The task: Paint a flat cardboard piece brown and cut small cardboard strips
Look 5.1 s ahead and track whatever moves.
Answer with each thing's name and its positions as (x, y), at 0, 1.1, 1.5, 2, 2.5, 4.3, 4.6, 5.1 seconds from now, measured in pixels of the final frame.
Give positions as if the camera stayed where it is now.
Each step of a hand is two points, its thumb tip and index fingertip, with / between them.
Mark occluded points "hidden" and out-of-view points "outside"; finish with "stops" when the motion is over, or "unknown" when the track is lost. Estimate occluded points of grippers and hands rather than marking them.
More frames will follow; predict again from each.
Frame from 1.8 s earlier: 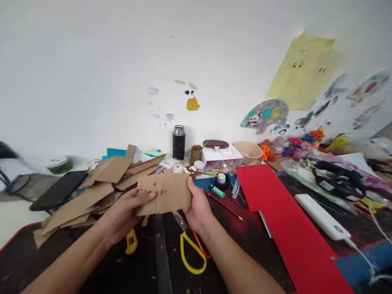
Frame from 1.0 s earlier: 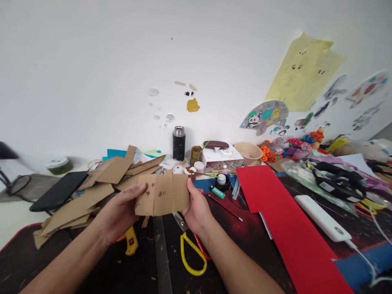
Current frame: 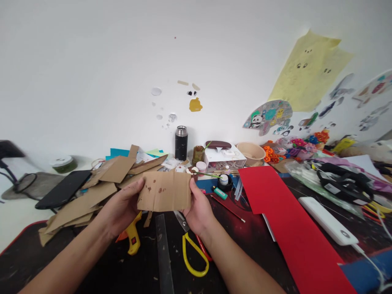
creased cardboard piece with brown spots: (165, 191) (168, 212) (158, 234) (150, 233) (155, 197) hidden (139, 154) (150, 158)
left hand: (148, 180)/(152, 180) (153, 213)/(164, 178) (139, 259)/(168, 193) (157, 222)/(171, 195) (158, 189)/(157, 178) unknown
right hand: (188, 175)/(178, 180) (179, 182)/(167, 192) (167, 194)/(161, 205) (170, 190)/(162, 200) (174, 186)/(166, 199) (171, 188)/(166, 203) (168, 190)/(162, 206) (159, 196)/(158, 211)

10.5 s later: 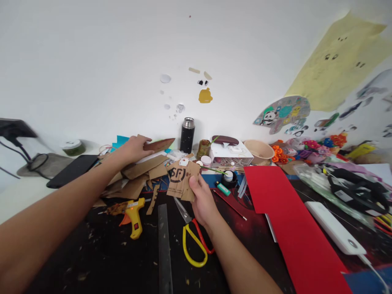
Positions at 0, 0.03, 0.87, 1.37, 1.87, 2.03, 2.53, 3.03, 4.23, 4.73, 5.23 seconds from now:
creased cardboard piece with brown spots: (183, 180) (183, 181) (188, 177) (176, 192) (175, 189) (172, 193) (163, 180) (161, 200) (164, 204) (166, 202) (169, 206)
brown painted cardboard boat: (157, 145) (157, 145) (178, 206) (158, 209) (158, 209) (158, 209) (158, 209) (158, 209) (183, 211) (185, 210) (188, 212)
left hand: (156, 151)/(152, 145) (156, 151)/(152, 144) (164, 213)/(176, 194) (163, 188)/(171, 161) unknown
right hand: (190, 176)/(184, 170) (191, 175)/(185, 170) (196, 174)/(190, 163) (165, 199)/(179, 163) (158, 206)/(173, 165) (163, 201)/(172, 167) (175, 188)/(171, 174) (180, 189)/(170, 182) (181, 191)/(180, 194) (185, 188)/(181, 191) (181, 190)/(178, 194)

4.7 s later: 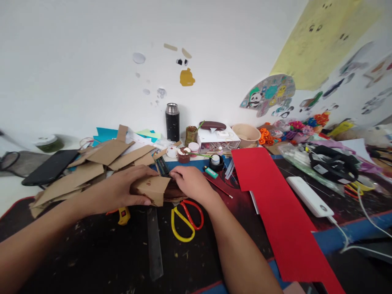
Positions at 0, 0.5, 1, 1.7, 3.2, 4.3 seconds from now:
creased cardboard piece with brown spots: (153, 189) (156, 192) (155, 192) (156, 173) (158, 166) (161, 166)
brown painted cardboard boat: (170, 194) (173, 195) (169, 197) (149, 178) (144, 161) (147, 161)
left hand: (151, 198)/(157, 177) (154, 202)/(161, 182) (153, 202)/(160, 183) (145, 160)/(138, 133) (137, 145)/(143, 151) (138, 146)/(146, 148)
right hand: (172, 174)/(168, 177) (167, 176)/(165, 180) (164, 182)/(162, 184) (151, 185)/(158, 170) (156, 171)/(160, 166) (156, 171)/(163, 165)

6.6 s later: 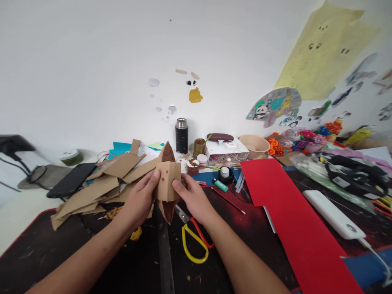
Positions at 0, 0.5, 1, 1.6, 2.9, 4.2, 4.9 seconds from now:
creased cardboard piece with brown spots: (168, 180) (172, 179) (170, 183) (165, 189) (173, 181) (157, 176) (165, 184)
brown painted cardboard boat: (167, 186) (167, 182) (163, 181) (157, 184) (167, 178) (157, 181) (165, 184)
left hand: (162, 169)/(167, 171) (168, 173)/(169, 166) (159, 164)/(162, 162) (156, 162)/(156, 166) (165, 171)/(169, 170) (154, 163)/(163, 176) (157, 168)/(162, 173)
right hand: (171, 180)/(169, 175) (163, 188)/(168, 173) (160, 193)/(167, 178) (157, 198)/(162, 185) (165, 189)/(171, 180) (166, 181)/(164, 177) (166, 184)/(161, 181)

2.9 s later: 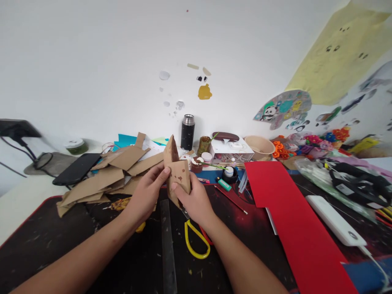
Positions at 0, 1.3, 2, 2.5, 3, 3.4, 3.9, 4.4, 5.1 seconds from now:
creased cardboard piece with brown spots: (179, 177) (164, 171) (170, 179) (169, 184) (169, 184) (166, 180) (168, 175) (169, 174) (175, 179)
brown painted cardboard boat: (173, 173) (163, 176) (170, 179) (169, 182) (169, 184) (166, 190) (169, 191) (168, 189) (168, 184)
left hand: (173, 167)/(175, 166) (162, 158)/(169, 171) (164, 163)/(167, 168) (158, 168)/(163, 170) (160, 167)/(166, 172) (158, 164)/(167, 167) (162, 163)/(171, 164) (160, 163)/(165, 161) (170, 169)/(167, 166)
right hand: (171, 184)/(176, 176) (173, 176)/(170, 172) (173, 179)/(166, 176) (165, 188)/(167, 177) (163, 189)/(169, 178) (167, 185)/(172, 177) (174, 177)/(170, 177) (169, 183)/(175, 165) (165, 187)/(176, 168)

